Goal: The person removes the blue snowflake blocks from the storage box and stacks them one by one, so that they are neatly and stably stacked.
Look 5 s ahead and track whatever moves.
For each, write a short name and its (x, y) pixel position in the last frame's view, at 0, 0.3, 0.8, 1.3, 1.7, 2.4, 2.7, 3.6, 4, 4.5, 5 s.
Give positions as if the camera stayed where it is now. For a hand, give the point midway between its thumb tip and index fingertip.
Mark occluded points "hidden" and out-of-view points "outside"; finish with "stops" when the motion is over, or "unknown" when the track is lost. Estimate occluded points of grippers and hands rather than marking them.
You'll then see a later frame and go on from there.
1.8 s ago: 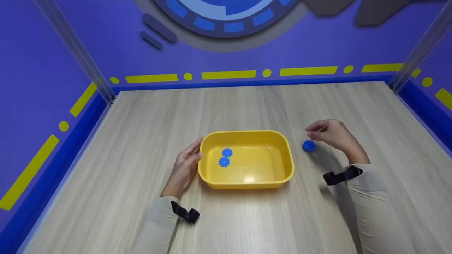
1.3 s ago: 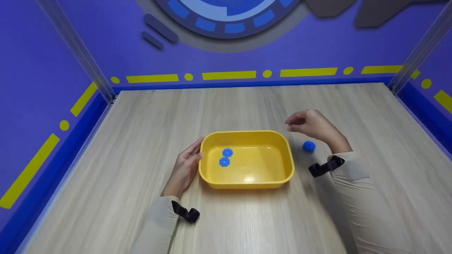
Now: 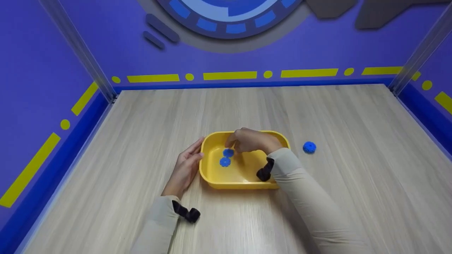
blue snowflake block: (228, 152) (228, 153) (233, 160) (239, 161) (243, 160) (255, 151) (261, 146) (285, 135) (296, 134) (306, 139) (309, 142)
right hand: (233, 153) (231, 157) (237, 163) (241, 162) (246, 160) (257, 151) (264, 146) (289, 135) (302, 134) (311, 138) (315, 141)

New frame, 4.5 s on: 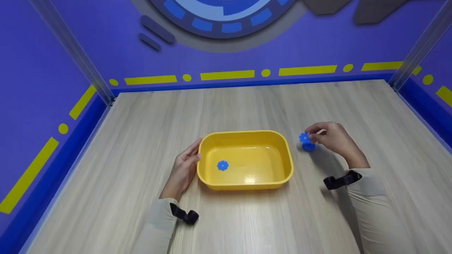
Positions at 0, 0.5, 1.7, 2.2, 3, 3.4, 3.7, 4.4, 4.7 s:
right hand: (310, 137) (314, 139) (315, 140) (304, 133) (262, 136) (241, 149) (231, 158) (225, 167) (226, 167)

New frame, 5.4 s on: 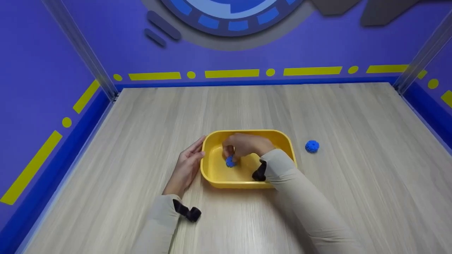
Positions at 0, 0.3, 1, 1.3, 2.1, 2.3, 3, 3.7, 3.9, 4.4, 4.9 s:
blue snowflake block: (231, 162) (235, 160) (242, 153) (248, 147) (268, 139) (274, 137) (294, 136) (306, 141) (309, 141) (312, 142) (313, 144)
right hand: (233, 161) (237, 160) (244, 152) (250, 146) (271, 139) (278, 137) (300, 136) (312, 141) (315, 141) (319, 142) (321, 143)

